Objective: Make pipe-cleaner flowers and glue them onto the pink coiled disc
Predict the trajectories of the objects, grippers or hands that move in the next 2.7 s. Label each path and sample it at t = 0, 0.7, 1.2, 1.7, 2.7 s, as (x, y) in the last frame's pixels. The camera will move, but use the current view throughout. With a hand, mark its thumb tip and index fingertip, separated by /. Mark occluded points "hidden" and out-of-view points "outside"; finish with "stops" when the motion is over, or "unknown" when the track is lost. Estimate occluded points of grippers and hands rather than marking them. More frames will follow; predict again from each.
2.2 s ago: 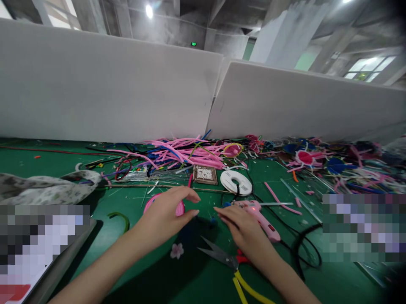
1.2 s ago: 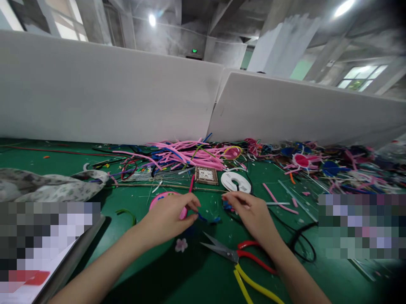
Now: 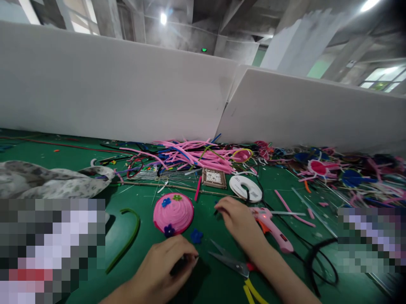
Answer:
pink hot glue gun: (266, 221) (266, 221) (266, 221) (266, 221) (260, 216)
left hand: (189, 258)/(197, 260) (182, 249)/(188, 252) (180, 245)/(186, 242) (195, 245)/(190, 242) (212, 248)/(206, 235)
right hand: (226, 215)/(211, 209) (223, 221)/(210, 217) (204, 222)/(200, 212) (196, 247)/(191, 234) (257, 219)/(265, 211)

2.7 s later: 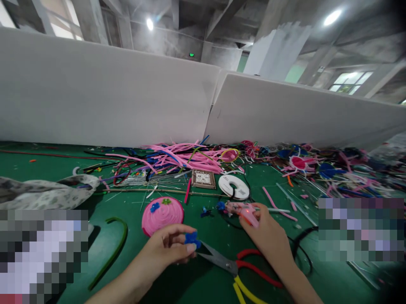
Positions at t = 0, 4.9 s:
blue pipe-cleaner flower: (192, 241) (181, 227)
left hand: (199, 248)/(195, 236) (173, 228)/(175, 243)

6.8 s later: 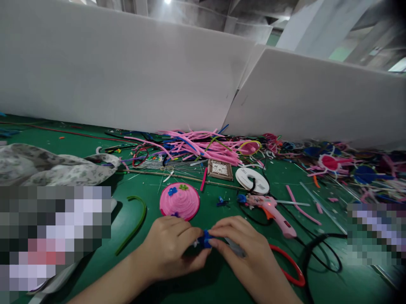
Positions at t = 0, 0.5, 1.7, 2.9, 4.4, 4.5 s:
pink coiled disc: (180, 202) (180, 202) (180, 202) (190, 198) (174, 186) (174, 185)
blue pipe-cleaner flower: (205, 240) (210, 246) (189, 280) (204, 204) (176, 192) (177, 192)
left hand: (203, 248)/(205, 237) (214, 255)/(210, 248) (187, 262)/(192, 294) (189, 201)/(190, 200) (174, 190)/(171, 195) (174, 189)/(173, 192)
right hand: (216, 238)/(209, 239) (255, 208)/(246, 218) (188, 272)/(190, 269) (206, 197)/(208, 203) (234, 180)/(233, 182) (227, 168)/(227, 169)

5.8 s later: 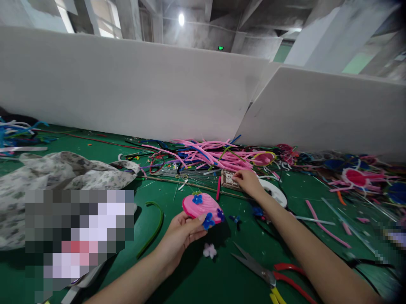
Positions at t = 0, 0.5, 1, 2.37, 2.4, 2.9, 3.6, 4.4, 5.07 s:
pink coiled disc: (202, 208) (202, 210) (203, 210) (205, 214) (205, 215) (205, 213) (206, 214) (210, 218) (200, 206)
blue pipe-cleaner flower: (208, 221) (209, 224) (208, 226) (209, 231) (209, 232) (211, 235) (210, 234) (210, 244) (202, 220)
left hand: (207, 214)/(205, 213) (209, 219)/(206, 215) (209, 220)/(208, 219) (215, 225)/(212, 221) (215, 226)/(213, 221) (216, 228)/(212, 224) (215, 227)/(214, 225) (215, 230)/(218, 228) (204, 213)/(208, 220)
right hand: (231, 176)/(232, 172) (230, 187)/(231, 189) (220, 229)/(209, 225) (224, 226)/(221, 226) (222, 226)/(220, 226) (250, 210)/(246, 223) (255, 223)/(256, 232) (227, 234)/(220, 232) (230, 237)/(224, 233)

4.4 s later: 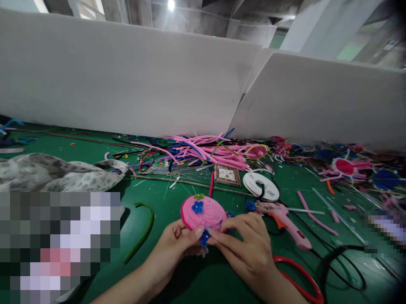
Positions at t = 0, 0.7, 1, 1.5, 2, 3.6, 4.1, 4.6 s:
pink coiled disc: (203, 215) (194, 202) (199, 215) (190, 209) stops
blue pipe-cleaner flower: (204, 238) (197, 215) (210, 230) (206, 230) (206, 230) (206, 230) (206, 230) hidden
long pink pipe cleaner: hidden hidden hidden hidden hidden (158, 146) (167, 123) (270, 163)
left hand: (204, 230)/(208, 226) (194, 212)/(199, 218) (196, 223)/(195, 234) (226, 278)/(218, 279) outside unknown
right hand: (217, 233)/(210, 232) (220, 236)/(214, 231) (222, 247)/(221, 248) (229, 265)/(228, 271) (227, 296)/(230, 302) (167, 151)/(166, 146) (168, 125)/(170, 121) (218, 168)/(217, 157)

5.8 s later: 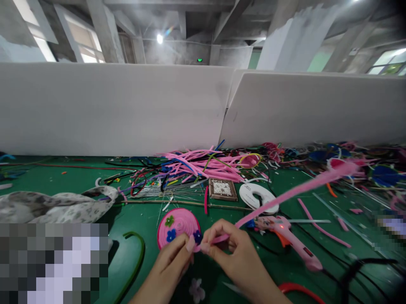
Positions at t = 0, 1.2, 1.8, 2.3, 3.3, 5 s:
long pink pipe cleaner: (279, 200) (252, 197) (263, 204) (279, 206) (280, 216) (261, 257)
left hand: (197, 240)/(187, 261) (196, 247)/(190, 267) (200, 249)/(197, 271) (198, 248)/(198, 267) (202, 250)/(201, 259) (195, 244)/(198, 253)
right hand: (201, 245)/(206, 245) (202, 258)/(202, 255) (206, 251)/(218, 255) (207, 251)/(215, 254) (208, 246)/(214, 244) (208, 253)/(208, 245)

